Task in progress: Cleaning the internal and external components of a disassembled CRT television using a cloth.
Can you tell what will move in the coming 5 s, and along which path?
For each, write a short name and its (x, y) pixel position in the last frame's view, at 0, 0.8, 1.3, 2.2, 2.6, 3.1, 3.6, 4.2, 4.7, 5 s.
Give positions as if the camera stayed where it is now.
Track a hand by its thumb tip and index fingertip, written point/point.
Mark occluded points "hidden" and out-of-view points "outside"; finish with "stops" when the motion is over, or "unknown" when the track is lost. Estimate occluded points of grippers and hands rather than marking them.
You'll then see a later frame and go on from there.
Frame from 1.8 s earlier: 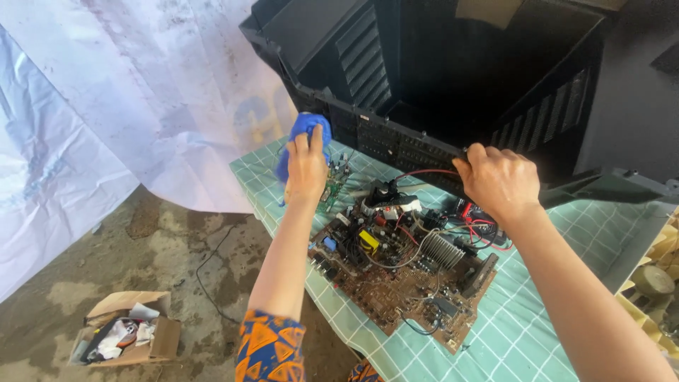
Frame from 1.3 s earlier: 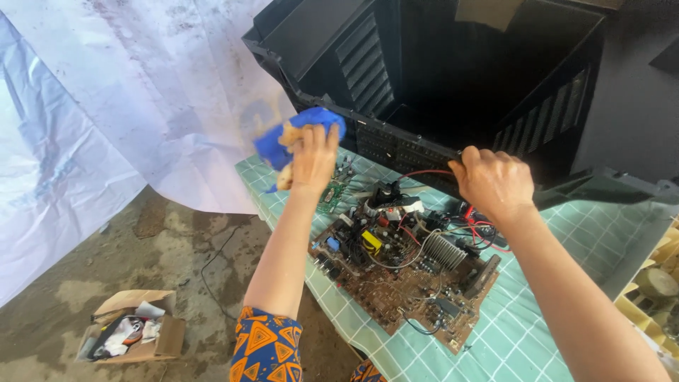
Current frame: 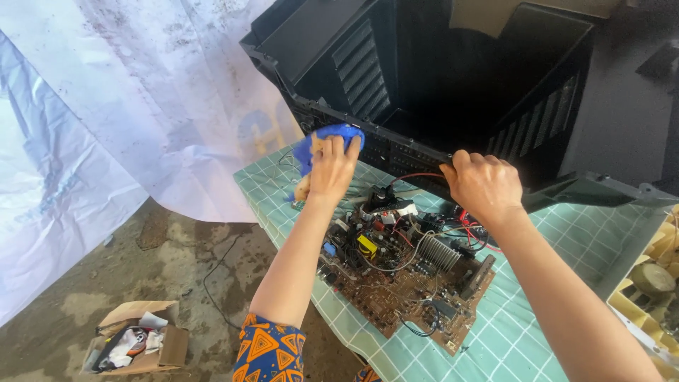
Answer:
black plastic TV back casing: (465, 85) (460, 86) (482, 88) (456, 88) (434, 86) (437, 88) (447, 81) (454, 80) (455, 78) (451, 75)
blue cloth with teddy bear print: (324, 146) (386, 165) (382, 159) (391, 216) (386, 213) (387, 206) (421, 182) (393, 165) (410, 161) (413, 169)
left hand: (356, 148)/(363, 138) (406, 168)/(421, 155) (404, 166)/(417, 155) (423, 226)/(434, 222) (410, 227)/(430, 217) (407, 209)/(424, 197) (450, 179)/(459, 172) (423, 158)/(428, 152) (410, 162)/(422, 148) (431, 170)/(439, 152)
right hand: (441, 165)/(467, 169) (446, 165)/(470, 167) (450, 164)/(471, 166) (447, 163)/(467, 151) (499, 153)/(527, 121) (509, 149)/(546, 140) (506, 146)/(544, 143) (508, 145)/(541, 149) (508, 144)/(537, 145) (506, 144)/(536, 147)

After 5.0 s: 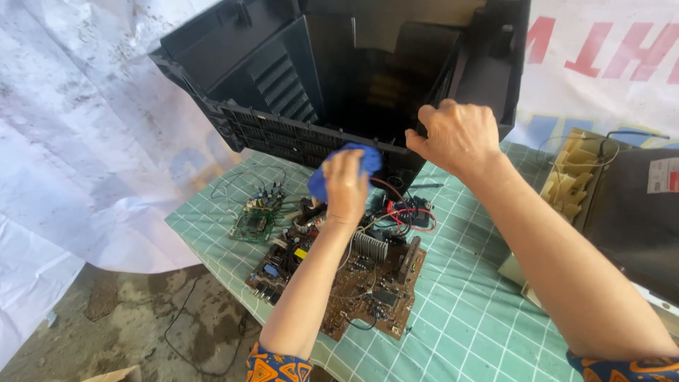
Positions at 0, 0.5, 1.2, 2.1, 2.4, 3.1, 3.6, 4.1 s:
blue cloth with teddy bear print: (344, 170) (342, 172) (333, 188) (359, 184) (348, 202) (344, 186) (344, 195) (329, 187)
left hand: (362, 167)/(362, 149) (378, 164)/(382, 159) (363, 191)/(369, 186) (396, 184)/(405, 169) (387, 201)/(393, 189) (335, 190)/(337, 168) (343, 199)/(355, 181) (353, 184)/(359, 180)

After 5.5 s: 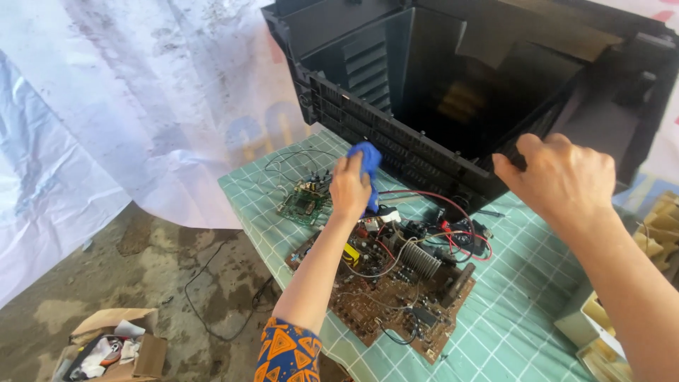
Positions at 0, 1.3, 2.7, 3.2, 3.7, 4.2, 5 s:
black plastic TV back casing: (456, 80) (466, 86) (460, 74) (455, 77) (460, 77) (463, 75) (475, 80)
blue cloth with teddy bear print: (365, 170) (386, 186) (403, 185) (414, 183) (398, 188) (426, 185) (426, 184)
left hand: (365, 177)/(368, 154) (395, 198)/(405, 185) (444, 197)/(443, 189) (461, 196)/(465, 189) (426, 189)/(434, 185) (470, 198)/(481, 193) (442, 191)/(455, 182)
right hand: (504, 154)/(539, 159) (508, 152)/(539, 159) (490, 158)/(522, 158) (485, 156)/(517, 161) (485, 156)/(515, 161) (485, 153)/(518, 160) (490, 155)/(520, 163)

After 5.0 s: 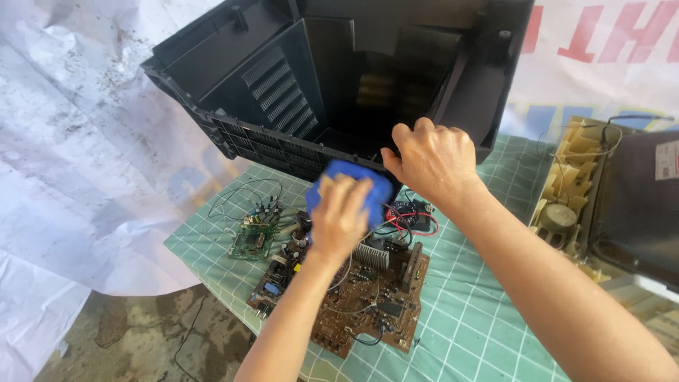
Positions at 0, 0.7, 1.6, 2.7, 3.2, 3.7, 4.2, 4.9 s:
black plastic TV back casing: (346, 83) (341, 85) (341, 85) (360, 78) (362, 79) (357, 85) (357, 88) (361, 90)
blue cloth with teddy bear print: (348, 191) (341, 221) (341, 222) (352, 215) (342, 226) (346, 230) (340, 201) (344, 216)
left hand: (366, 192)/(372, 181) (363, 223)/(366, 207) (373, 210)/(362, 209) (375, 202)/(369, 203) (368, 226)/(359, 217) (376, 223)/(368, 217) (345, 195)/(336, 191) (353, 208)/(347, 202)
right hand: (389, 147)/(416, 146) (390, 148)/(417, 148) (390, 147)/(417, 146) (395, 143)/(418, 142) (398, 143)/(417, 141) (399, 150)/(421, 145) stops

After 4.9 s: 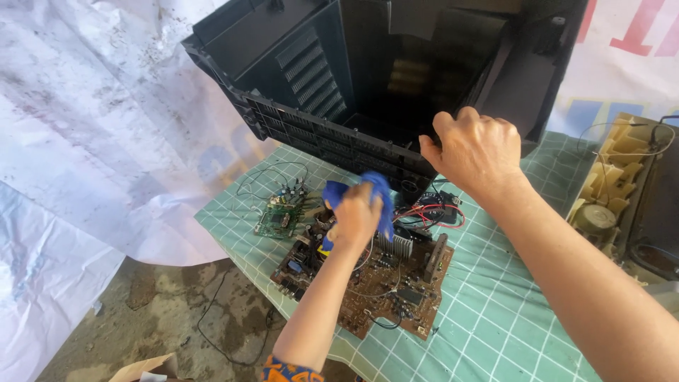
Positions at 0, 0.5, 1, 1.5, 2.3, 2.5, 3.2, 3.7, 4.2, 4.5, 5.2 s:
black plastic TV back casing: (388, 72) (388, 69) (389, 70) (389, 67) (389, 66) (388, 69) (392, 62) (397, 65) (393, 64) (391, 67) (401, 64)
blue cloth with teddy bear print: (363, 202) (336, 177) (323, 181) (343, 187) (351, 186) (350, 182) (333, 181) (349, 183) (331, 181) (354, 181) (341, 178)
left hand: (372, 194)/(367, 188) (333, 175)/(325, 168) (321, 174)/(316, 166) (359, 185)/(362, 176) (373, 180)/(383, 172) (378, 179)/(389, 172) (350, 172)/(356, 162) (356, 176)/(361, 161) (339, 172)/(343, 163) (362, 183)/(366, 164) (346, 180)/(345, 163)

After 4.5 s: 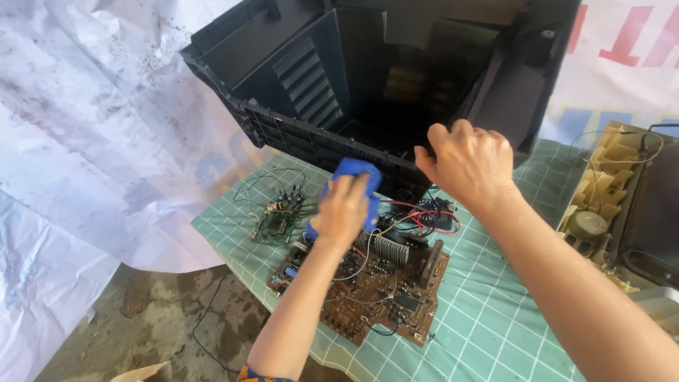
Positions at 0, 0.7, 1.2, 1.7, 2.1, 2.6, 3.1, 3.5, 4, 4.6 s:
blue cloth with teddy bear print: (352, 191) (340, 188) (353, 198) (367, 192) (381, 201) (379, 203) (376, 204) (334, 177) (316, 194) (314, 170)
left hand: (361, 193)/(364, 174) (344, 190)/(343, 174) (355, 193)/(359, 179) (389, 182)/(398, 175) (413, 194)/(421, 190) (409, 199)/(419, 181) (406, 194)/(418, 186) (334, 179)/(330, 162) (326, 188)/(330, 175) (314, 169)/(309, 150)
right hand: (423, 146)/(450, 148) (427, 146)/(453, 149) (426, 146)/(452, 150) (425, 146)/(450, 149) (421, 149)/(450, 150) (421, 149)/(449, 151) (423, 152)/(448, 153) (424, 152)/(449, 155) (420, 158)/(444, 159) (415, 166)/(436, 168)

